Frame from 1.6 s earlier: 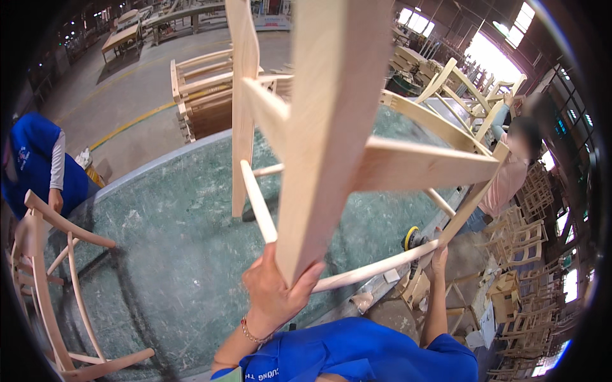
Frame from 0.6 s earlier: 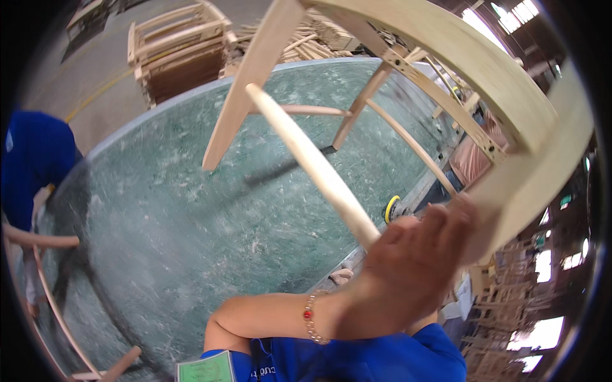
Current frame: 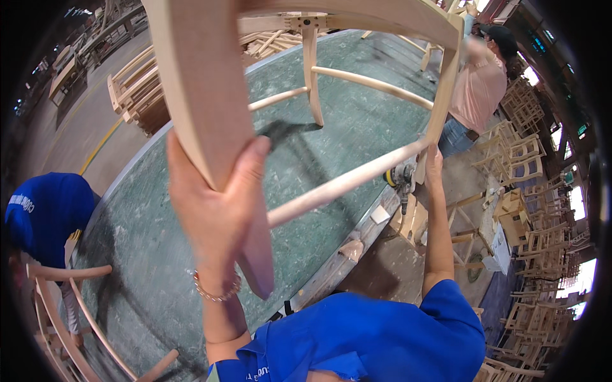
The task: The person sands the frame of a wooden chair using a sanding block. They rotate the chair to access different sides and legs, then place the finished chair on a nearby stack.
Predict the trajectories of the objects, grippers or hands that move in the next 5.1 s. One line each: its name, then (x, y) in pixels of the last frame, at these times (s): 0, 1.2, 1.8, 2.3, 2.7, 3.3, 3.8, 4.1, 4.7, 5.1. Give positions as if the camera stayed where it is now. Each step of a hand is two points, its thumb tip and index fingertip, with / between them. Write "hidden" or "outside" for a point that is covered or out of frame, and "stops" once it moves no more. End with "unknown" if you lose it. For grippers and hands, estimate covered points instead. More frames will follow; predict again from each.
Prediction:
wooden chair frame: (306, 67) (261, 69) (258, 60) (255, 58) (260, 62) (259, 63) (254, 66) (260, 60) (252, 56) (242, 45)
half-round sanding pad: hidden hidden hidden hidden hidden hidden (303, 111) (260, 111) hidden hidden
left hand: (264, 139)/(211, 122) (154, 143)/(153, 148) (196, 221)/(209, 222) (190, 228)/(209, 224) (192, 217)/(208, 214) (189, 204)/(208, 206) (181, 195)/(202, 201) (184, 178)/(203, 187) (180, 175)/(196, 183) (179, 174)/(198, 188)
right hand: (431, 141)/(421, 141) (385, 132)/(400, 126) (429, 123)/(428, 116) (419, 122)/(422, 106) (243, 189)/(229, 167) (248, 163)/(226, 152) (269, 140)/(235, 143) (244, 137)/(206, 143) (252, 134)/(238, 115) (258, 132)/(237, 116)

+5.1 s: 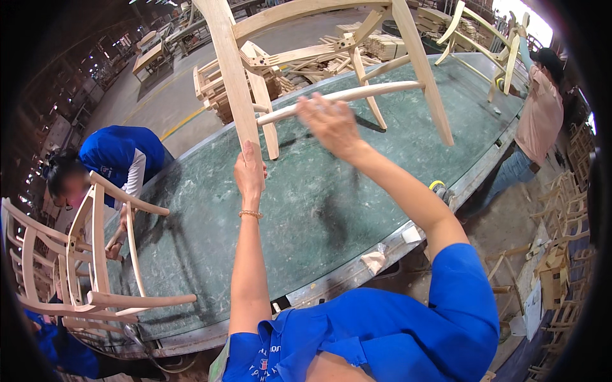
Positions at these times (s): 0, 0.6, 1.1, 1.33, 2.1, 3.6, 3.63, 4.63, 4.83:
wooden chair frame: (306, 57) (308, 53) (323, 54) (321, 58) (333, 70) (401, 83) stops
half-round sanding pad: hidden hidden hidden hidden hidden (390, 230) (385, 230) (293, 257) (282, 262)
left hand: (247, 139)/(260, 157) (248, 151)/(259, 162) (263, 166)/(271, 174) (262, 170)/(271, 177) (306, 203)/(305, 209) (336, 241)/(335, 240) (330, 245)/(331, 244) (253, 267)/(256, 264) (236, 266)/(238, 263)
right hand: (311, 123)/(296, 107) (380, 118)/(381, 103) (434, 118)/(437, 112) (423, 122)/(426, 116) (450, 147)/(454, 143) (386, 234)/(383, 226) (382, 233)/(379, 225) (298, 254)/(293, 239) (290, 263)/(288, 247)

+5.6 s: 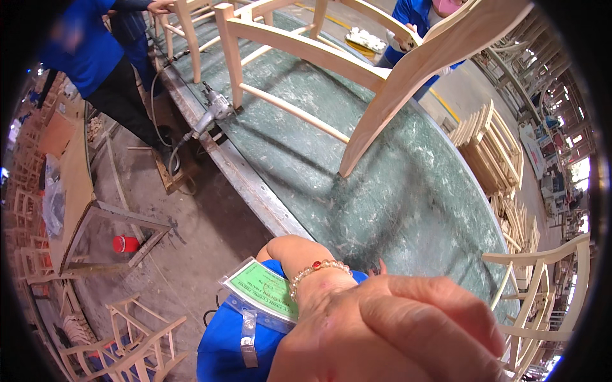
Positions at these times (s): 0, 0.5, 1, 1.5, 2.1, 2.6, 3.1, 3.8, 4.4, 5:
half-round sanding pad: hidden hidden (372, 285) (376, 303) (381, 325) stops
small plastic bag of putty: (423, 353) (423, 353) (423, 353) (423, 353) (423, 353) (423, 353) (422, 357) (434, 353) (447, 357) (448, 359)
small worn white sheet: (420, 357) (420, 357) (420, 357) (420, 357) (420, 357) (420, 357) (420, 357) (416, 363) (423, 331) (425, 335)
right hand: (370, 270)/(380, 259) (372, 282)/(382, 269) (367, 288)/(375, 275) (377, 292)/(387, 279) (368, 325)/(382, 317) (395, 328)/(406, 326) (408, 346)/(406, 346) (416, 356)/(421, 359) (417, 336)/(415, 328) (419, 333)/(414, 334)

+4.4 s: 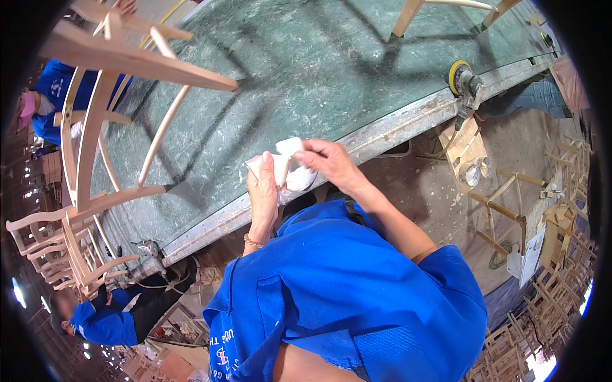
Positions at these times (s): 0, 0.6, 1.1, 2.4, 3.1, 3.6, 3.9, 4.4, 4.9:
small plastic bag of putty: (273, 170) (279, 170) (281, 178) (293, 226) (315, 222) (316, 222) (317, 221) (321, 218) (327, 217)
small worn white sheet: (290, 147) (290, 150) (296, 156) (311, 220) (385, 175) hidden hidden hidden hidden
clear plastic bin: (397, 150) (397, 150) (397, 150) (397, 150) (397, 150) (385, 150) (387, 152) (391, 152) (375, 151)
left hand: (263, 154)/(275, 158) (268, 157)/(275, 162) (272, 162)/(283, 169) (291, 209)/(301, 216) (317, 209)/(319, 222) (317, 211)/(318, 222) (319, 211)/(318, 221) (323, 208)/(321, 219) (331, 205)/(325, 215)
right hand: (304, 151)/(297, 147) (292, 152)/(294, 158) (295, 161)/(297, 163) (303, 215)/(305, 214) (377, 171)/(376, 171) (374, 154)/(374, 157) (390, 158)/(390, 162) (385, 167)/(393, 173) (361, 173)/(365, 177)

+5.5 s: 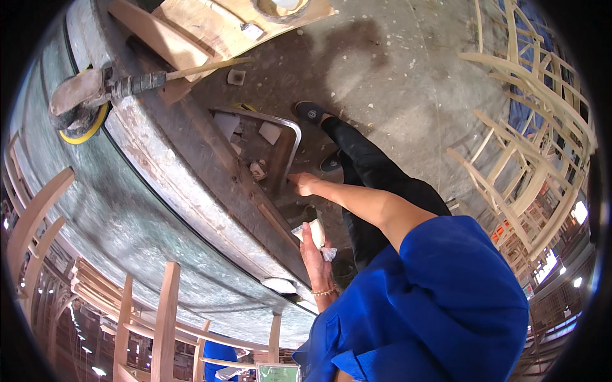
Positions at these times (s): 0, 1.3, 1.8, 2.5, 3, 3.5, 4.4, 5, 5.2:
wooden chair frame: (172, 334) (172, 334) (172, 334) (172, 334) (190, 312) (218, 327) (135, 325) (131, 326) (130, 324)
half-round sanding pad: (280, 286) (280, 286) (280, 286) (280, 286) (280, 286) (280, 286) (168, 380) outside outside
small plastic bag of putty: (314, 234) (306, 269) (266, 295) (170, 175) (169, 167) stops
white square sheet: (270, 133) (233, 171) (220, 218) stops
clear plastic bin: (260, 148) (276, 182) (276, 182) (276, 182) (276, 182) hidden hidden hidden hidden
left hand: (302, 225)/(315, 228) (290, 268)/(303, 263) (260, 306)/(263, 289) (259, 378)/(252, 375) outside outside outside outside outside
right hand: (294, 188)/(288, 176) (238, 190)/(243, 191) (210, 217)/(193, 188) (171, 174)/(167, 162) (96, 159)/(88, 144) (276, 283)/(264, 293) (179, 378)/(169, 379) outside outside/(167, 381)

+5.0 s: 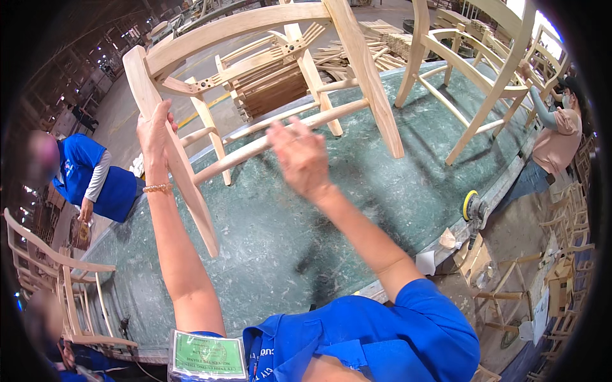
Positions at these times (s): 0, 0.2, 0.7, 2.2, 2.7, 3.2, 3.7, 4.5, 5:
wooden chair frame: (258, 81) (259, 82) (257, 80) (255, 73) (253, 77) (263, 78) (314, 108) (372, 134) (275, 161)
half-round sanding pad: (292, 134) (324, 116) (272, 131) (297, 116) (284, 138) (345, 181) (373, 245) (445, 283) (419, 270)
left hand: (170, 98)/(163, 106) (172, 94)/(165, 101) (169, 87)/(165, 94) (177, 83)/(171, 90) (188, 120)/(177, 120) (253, 218)/(243, 209) (378, 291)/(367, 278) (275, 246)/(271, 246) (227, 325)/(223, 326)
right hand: (284, 139)/(282, 125) (301, 122)/(299, 110) (267, 142)/(266, 119) (292, 114)/(289, 105) (279, 139)/(279, 125) (333, 182)/(334, 167) (360, 266)/(367, 229) (442, 282)/(442, 272) (422, 270)/(413, 246)

